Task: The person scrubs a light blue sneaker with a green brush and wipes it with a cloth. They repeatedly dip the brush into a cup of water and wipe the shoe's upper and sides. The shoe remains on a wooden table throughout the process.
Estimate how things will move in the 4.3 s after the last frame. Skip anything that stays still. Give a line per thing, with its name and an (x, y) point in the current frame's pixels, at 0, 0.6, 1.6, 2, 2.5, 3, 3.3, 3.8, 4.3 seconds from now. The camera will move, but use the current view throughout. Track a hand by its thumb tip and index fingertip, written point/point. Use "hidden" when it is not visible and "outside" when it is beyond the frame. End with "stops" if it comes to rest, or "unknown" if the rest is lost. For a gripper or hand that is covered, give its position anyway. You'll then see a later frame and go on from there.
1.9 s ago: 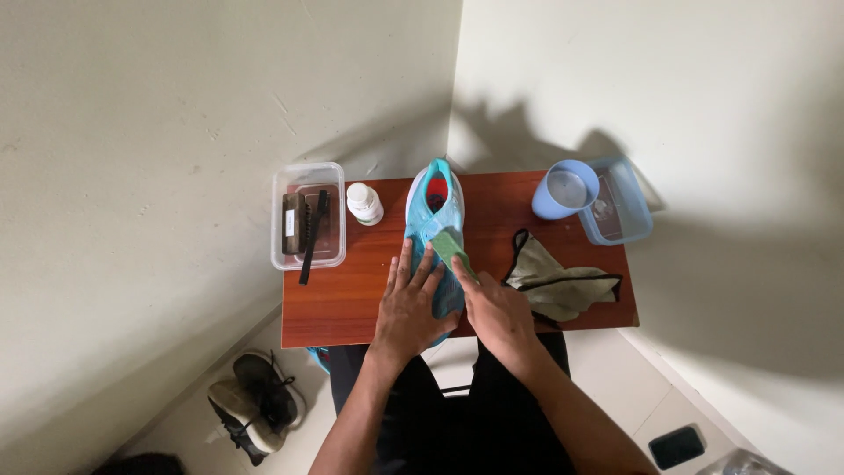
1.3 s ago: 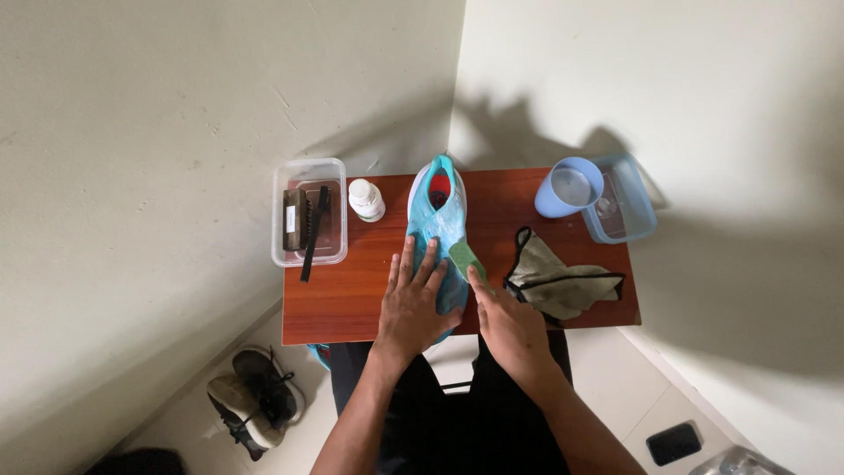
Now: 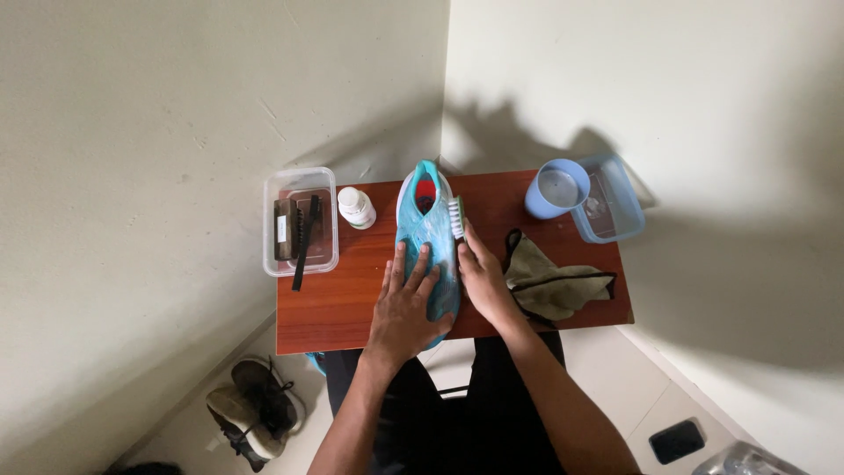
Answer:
green scrub brush: (460, 232) (455, 276) (428, 236) (461, 274) (429, 244) (426, 238) (463, 264) (464, 239) (496, 286)
right hand: (456, 239)/(462, 220) (464, 312)/(454, 278) (444, 265)/(423, 240) (479, 307)/(459, 279) (451, 265)/(425, 247) (452, 260)/(420, 240) (479, 296)/(460, 268) (462, 245)/(465, 229) (496, 315)/(503, 289)

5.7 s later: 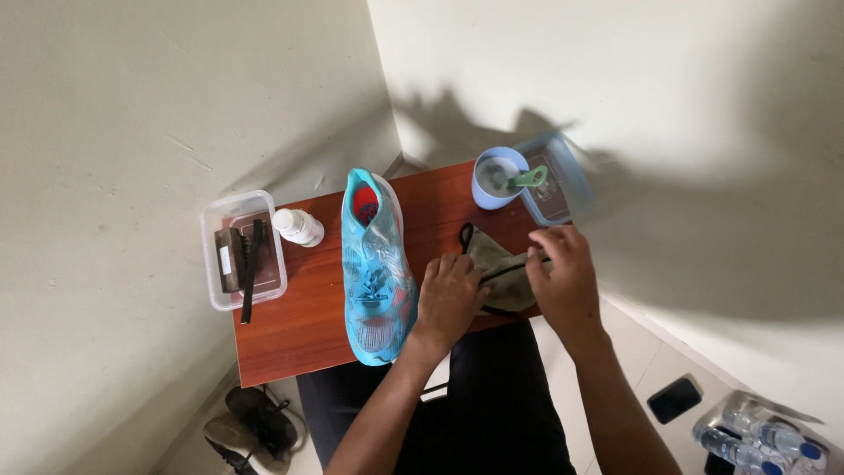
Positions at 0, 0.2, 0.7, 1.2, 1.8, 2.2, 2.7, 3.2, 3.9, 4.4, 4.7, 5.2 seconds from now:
olive cloth with black trim: (505, 274) (506, 273) (460, 275) (387, 231) (395, 223) (399, 238) (396, 246) (405, 235) (416, 275) (424, 234) (421, 245) (440, 273)
left hand: (485, 290)/(477, 281) (483, 292)/(478, 285) (459, 308)/(449, 302) (348, 263)/(334, 249) (364, 253)/(343, 224) (363, 254)/(340, 224) (360, 252)/(339, 224) (369, 263)/(356, 228) (361, 254)/(352, 233) (374, 256)/(353, 232) (372, 257)/(352, 233) (369, 255)/(368, 253)
right hand: (533, 249)/(530, 236) (508, 286)/(508, 268) (486, 273)/(484, 257) (377, 233)/(381, 194) (367, 254)/(370, 214) (368, 299)/(371, 257) (380, 332)/(387, 285) (364, 261)/(372, 223) (444, 289)/(441, 278) (400, 238)/(390, 225) (415, 276)/(399, 272) (472, 270)/(474, 257)

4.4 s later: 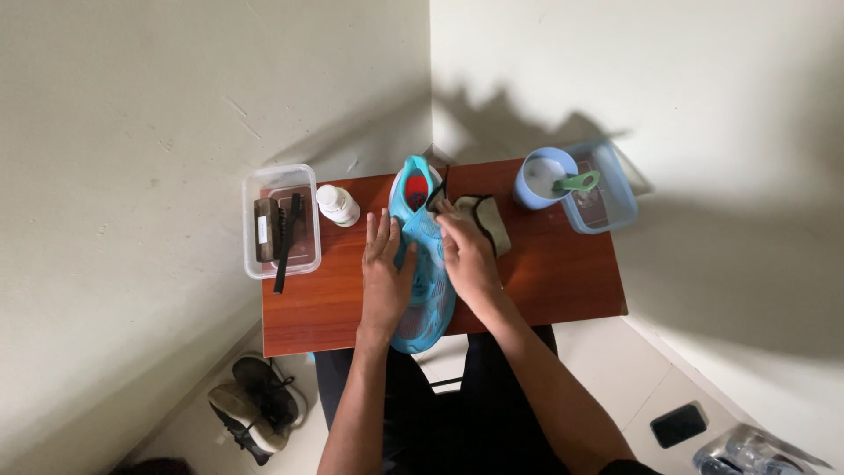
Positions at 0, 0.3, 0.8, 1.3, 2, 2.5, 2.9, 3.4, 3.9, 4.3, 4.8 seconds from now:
light blue sneaker: (421, 253) (420, 254) (419, 255) (415, 257) (416, 264) (405, 261) (414, 263) (417, 257) (409, 270) (405, 276) (400, 279)
olive cloth with black trim: (479, 226) (470, 235) (485, 266) (484, 271) (491, 237) (453, 293) (489, 218) (472, 271) (502, 258) (554, 262) (554, 262)
left hand: (414, 243)/(396, 217) (411, 243)/(394, 217) (409, 242)/(408, 239) (392, 240)/(392, 241) (391, 236)/(397, 236) (385, 239)/(388, 237) (385, 235)/(389, 239) (396, 234)/(398, 233) (414, 266)/(408, 262) (434, 263)/(426, 240) (544, 241)/(551, 209)
right hand: (442, 228)/(434, 214) (451, 268)/(436, 262) (508, 269)/(510, 256) (457, 299)/(444, 292) (460, 263)/(451, 252) (448, 344)/(429, 332) (467, 233)/(455, 216) (488, 300)/(477, 287) (524, 260)/(523, 253) (573, 209)/(580, 179) (603, 199)/(590, 183)

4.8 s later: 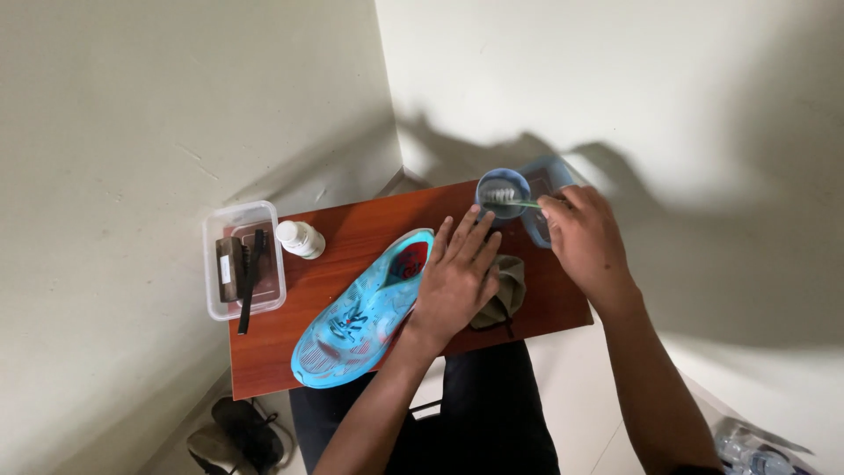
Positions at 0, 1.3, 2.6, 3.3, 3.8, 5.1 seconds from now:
green scrub brush: (517, 202) (530, 186) (522, 196) (514, 201) (521, 199) (592, 228)
left hand: (497, 264)/(500, 233) (503, 256)/(504, 227) (500, 256)/(502, 228) (500, 256)/(499, 232) (501, 256)/(499, 233) (517, 280)/(521, 270)
right hand: (552, 218)/(538, 204) (549, 208)/(546, 211) (535, 235)/(536, 204) (529, 236)/(525, 208) (533, 238)/(534, 207) (599, 259)/(585, 239)

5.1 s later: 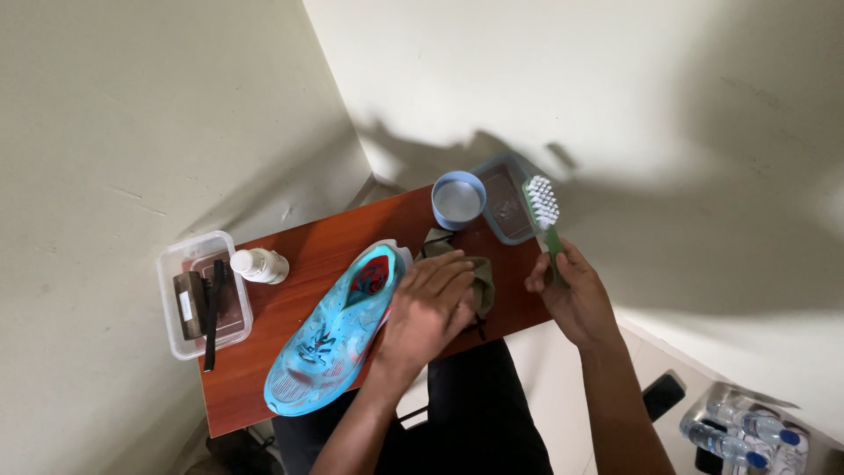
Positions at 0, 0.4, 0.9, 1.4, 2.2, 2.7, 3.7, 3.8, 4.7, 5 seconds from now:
light blue sneaker: (336, 330) (333, 333) (363, 348) (364, 349) (363, 349) (366, 349) (367, 347) (367, 348) (336, 340) (337, 341)
green scrub brush: (547, 223) (465, 280) (392, 279) (387, 291) (390, 283) (379, 279) (395, 307) (386, 283) (366, 277) (367, 324)
left hand: (473, 287)/(476, 276) (392, 299)/(374, 247) (376, 305)/(342, 259) (375, 308)/(343, 260) (374, 306)/(344, 259) (372, 306)/(346, 259) (368, 305)/(343, 260) (367, 307)/(341, 261) (326, 296)/(320, 254) (326, 294)/(322, 255)
right hand: (558, 253)/(543, 235) (477, 315)/(467, 277) (401, 314)/(402, 281) (392, 331)/(393, 299) (398, 320)/(397, 287) (383, 309)/(382, 275) (401, 345)/(401, 310) (391, 322)/(393, 287) (370, 314)/(371, 277) (374, 368)/(373, 329)

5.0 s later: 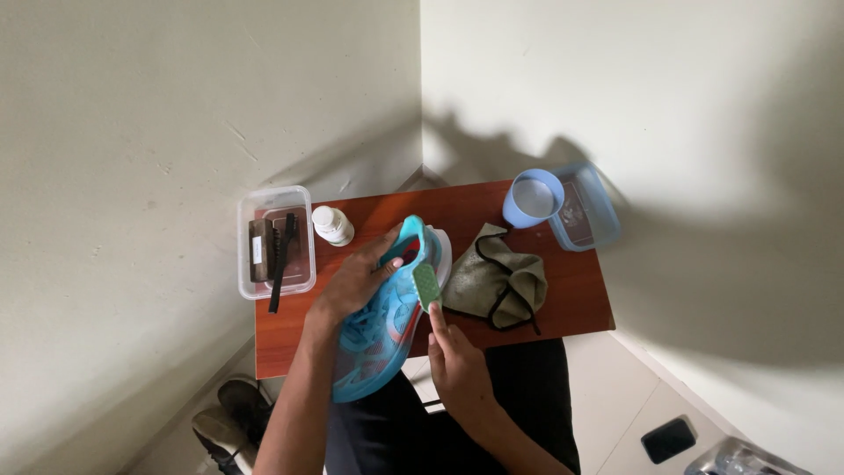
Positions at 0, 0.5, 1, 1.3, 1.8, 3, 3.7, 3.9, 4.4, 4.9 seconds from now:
light blue sneaker: (390, 311) (397, 318) (407, 322) (406, 321) (406, 321) (399, 320) stops
green scrub brush: (430, 298) (450, 274) (457, 264) (448, 316) (451, 304) (456, 296) (448, 308) (451, 297) (452, 308) (456, 274)
left hand: (403, 260)/(400, 225) (413, 268)/(413, 230) (450, 302)/(413, 235) (440, 307)/(417, 239) (439, 316)/(413, 239) (440, 331)/(407, 251) stops
right hand: (431, 341)/(435, 304) (448, 311)/(455, 278) (454, 292)/(463, 263) (444, 351)/(454, 320) (448, 338)/(450, 306) (452, 332)/(462, 301) (440, 347)/(449, 312) (443, 333)/(452, 299) (446, 343)/(452, 306) (453, 306)/(460, 276)

